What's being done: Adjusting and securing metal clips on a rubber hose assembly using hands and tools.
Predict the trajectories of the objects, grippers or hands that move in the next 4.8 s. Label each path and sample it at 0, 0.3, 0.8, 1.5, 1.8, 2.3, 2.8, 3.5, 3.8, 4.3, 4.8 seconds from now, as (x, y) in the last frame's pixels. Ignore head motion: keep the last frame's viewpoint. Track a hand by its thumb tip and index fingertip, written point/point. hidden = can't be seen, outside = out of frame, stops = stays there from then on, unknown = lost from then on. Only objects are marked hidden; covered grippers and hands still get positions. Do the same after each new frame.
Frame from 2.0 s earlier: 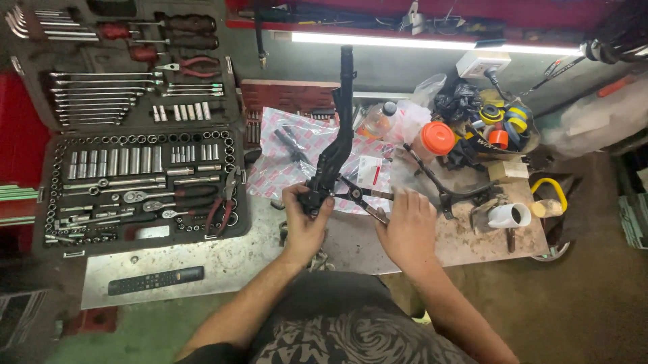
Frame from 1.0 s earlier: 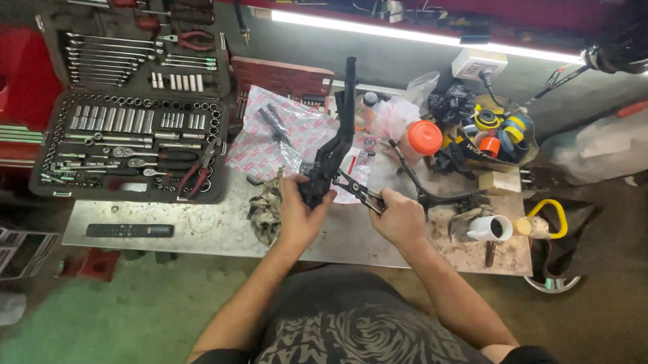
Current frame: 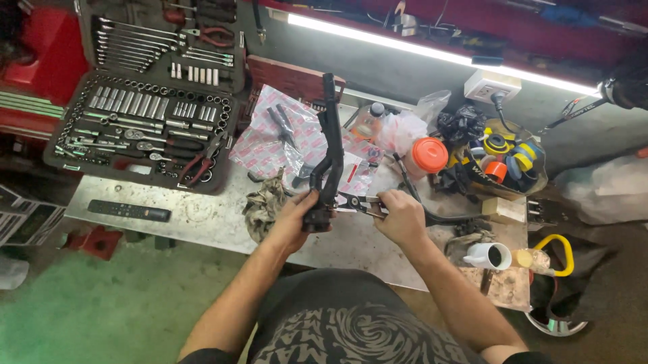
black rubber twin hose: (333, 144) (328, 127) (296, 105) (272, 96) (294, 103) (315, 122) (340, 140) (319, 167) (347, 181) (350, 162) (352, 148)
black plastic hose connector housing: (317, 218) (317, 208) (289, 191) (250, 178) (262, 176) (276, 195) (308, 220) (305, 246) (327, 256) (342, 237) (322, 221)
hose clamp pliers with orange handles: (367, 205) (361, 193) (332, 181) (296, 181) (306, 182) (316, 198) (350, 222) (365, 240) stops
left hand: (318, 190)/(325, 192) (315, 178)/(321, 180) (291, 157)/(293, 162) (258, 155)/(259, 154) (277, 155)/(276, 155) (288, 172)/(281, 167) (319, 195)/(310, 191) (305, 215)/(310, 213) (330, 226)/(336, 220) (333, 209)/(333, 212) (272, 226)/(272, 220)
right hand: (376, 206)/(379, 200) (366, 192)/(375, 177) (340, 193)/(358, 187) (305, 194)/(315, 200) (318, 192)/(325, 205) (326, 209)/(325, 207) (350, 229)/(357, 236) (368, 249)/(376, 247) (360, 245)/(355, 232) (337, 218)/(333, 199) (324, 205)/(319, 181)

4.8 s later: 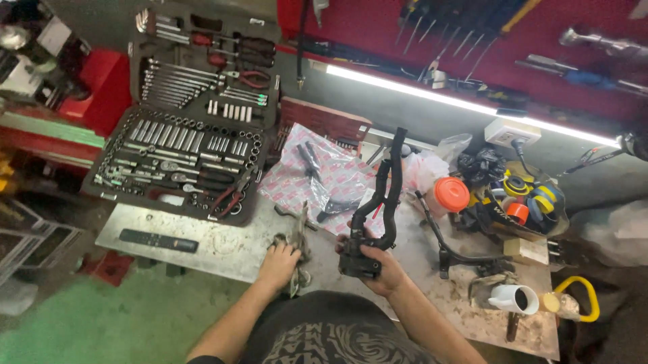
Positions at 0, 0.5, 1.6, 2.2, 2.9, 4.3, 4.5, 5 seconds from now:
black rubber twin hose: (389, 192) (393, 208) (489, 145) (517, 137) (475, 186) (430, 195) (426, 195) (423, 194)
black plastic hose connector housing: (358, 263) (349, 269) (427, 215) (445, 218) (407, 251) (394, 244) (393, 242) (388, 241)
thin screwdriver with brown handle: hidden hidden (420, 68) (435, 65) (314, 278) (332, 257) (337, 253) (335, 245)
dirty rag: (293, 253) (285, 240) stops
left hand: (297, 262)/(296, 255) (362, 119)/(356, 102) (422, 68)/(410, 57) (443, 62)/(442, 58) (341, 260)/(342, 265) (325, 268)/(334, 251) (327, 265)/(335, 250) (317, 260)/(333, 242)
right hand: (362, 247)/(354, 223) (353, 260)/(344, 240) (435, 211)/(409, 186) (457, 211)/(434, 180) (409, 254)/(397, 217) (388, 240)/(387, 222) (387, 238)/(385, 223) (380, 237)/(380, 216)

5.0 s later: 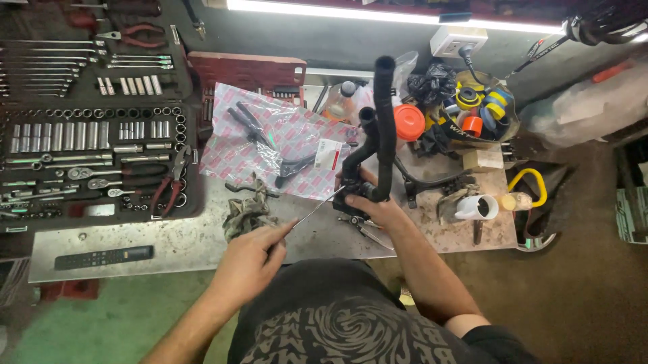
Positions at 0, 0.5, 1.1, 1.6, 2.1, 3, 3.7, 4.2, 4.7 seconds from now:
black rubber twin hose: (380, 140) (375, 133) (373, 131) (363, 141) (367, 138) (389, 145) (425, 131) (437, 138) (423, 106)
black plastic hose connector housing: (353, 199) (338, 200) (326, 203) (321, 209) (323, 207) (321, 206) (352, 201) (366, 202) (367, 187)
thin screwdriver with brown handle: (299, 221) (292, 225) (282, 225) (269, 220) (277, 219) (292, 216) (331, 210) (346, 210) (340, 209)
left hand: (282, 244)/(296, 219) (279, 250)/(290, 221) (271, 248)/(283, 221) (247, 241)/(268, 215) (260, 244)/(277, 213) (280, 243)/(290, 213) (318, 243)/(327, 211) (335, 241)/(344, 208) (337, 225)/(341, 202)
right hand: (345, 198)/(340, 174) (331, 195)/(331, 166) (322, 196)/(319, 163) (316, 204)/(315, 170) (324, 205)/(321, 170) (322, 198)/(326, 168) (356, 195)/(354, 170) (371, 196)/(369, 176) (368, 181)/(364, 160)

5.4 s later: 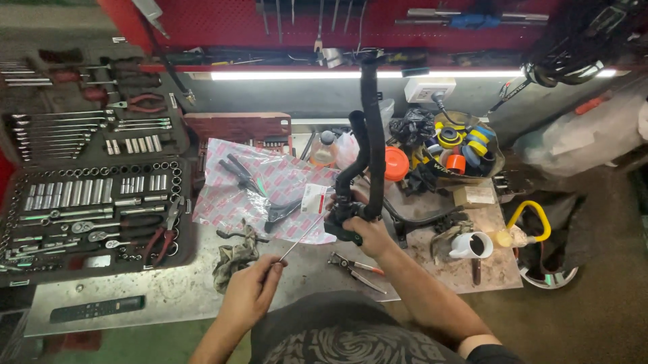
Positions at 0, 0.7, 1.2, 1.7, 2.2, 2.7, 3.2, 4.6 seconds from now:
black rubber twin hose: (371, 150) (385, 184) (363, 211) (322, 254) (364, 246) (382, 260) (321, 276) (331, 296)
black plastic hose connector housing: (343, 224) (323, 250) (296, 247) (274, 254) (305, 273) (315, 277) (310, 283) (320, 301)
thin screwdriver with brown handle: (280, 259) hidden hidden hidden hidden hidden hidden (280, 278)
left hand: (280, 267)/(285, 267) (311, 250)/(319, 216) (310, 256)/(307, 215) (299, 277)/(279, 230) (308, 296)/(305, 258) (311, 296)/(312, 261) (312, 296)/(311, 260) (319, 295)/(313, 289)
right hand: (344, 222)/(337, 199) (319, 244)/(311, 216) (338, 293)/(342, 285) (310, 269)/(318, 253) (317, 278)/(316, 265) (318, 296)/(327, 275) (314, 289)/(328, 280) (327, 317)/(346, 305)

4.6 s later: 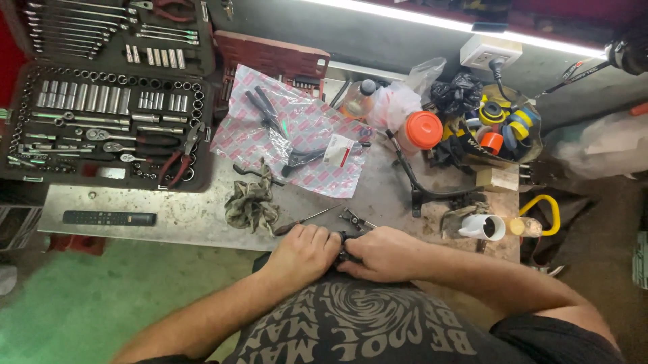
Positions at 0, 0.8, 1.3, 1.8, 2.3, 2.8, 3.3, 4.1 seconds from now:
black rubber twin hose: (349, 248) (354, 233) (385, 236) (372, 253) (361, 241) (353, 234) (383, 250) (351, 218)
black plastic hose connector housing: (337, 251) (302, 200) (312, 198) (324, 207) (318, 236) (316, 230) (319, 206) (304, 196)
left hand: (337, 245)/(331, 239) (316, 216)/(317, 206) (327, 223)/(330, 212) (332, 233)/(334, 221) (327, 255)/(327, 212) (331, 244)/(325, 212) (329, 240)/(332, 228) (315, 208)/(315, 201)
right hand: (343, 267)/(362, 259) (347, 213)/(343, 186) (326, 192)/(332, 218) (335, 206)/(339, 230) (340, 210)/(342, 224) (341, 214)/(347, 220) (342, 203)/(349, 225) (325, 181)/(327, 198)

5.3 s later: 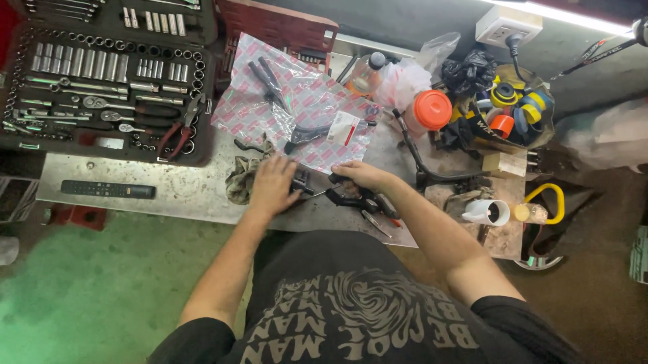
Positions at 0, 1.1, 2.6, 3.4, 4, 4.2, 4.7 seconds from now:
black rubber twin hose: (362, 198) (359, 190) (360, 177) (356, 174) (337, 181) (339, 165) (367, 155)
black plastic hose connector housing: (298, 183) hidden (311, 199) stops
dirty rag: (245, 179) (350, 185) (339, 139) (317, 166) (291, 197) (271, 189) (271, 220)
left hand: (299, 194)/(296, 165) (343, 173)/(325, 185) (297, 111)/(310, 113) (278, 160)/(278, 111) (262, 156)/(272, 151) (189, 155)/(195, 139) (258, 206)/(279, 199)
right hand: (332, 169)/(336, 181) (373, 146)/(349, 148) (358, 199)/(375, 182) (350, 195)/(367, 171) (340, 205)/(355, 183) (334, 193)/(345, 175) (356, 176)/(370, 162)

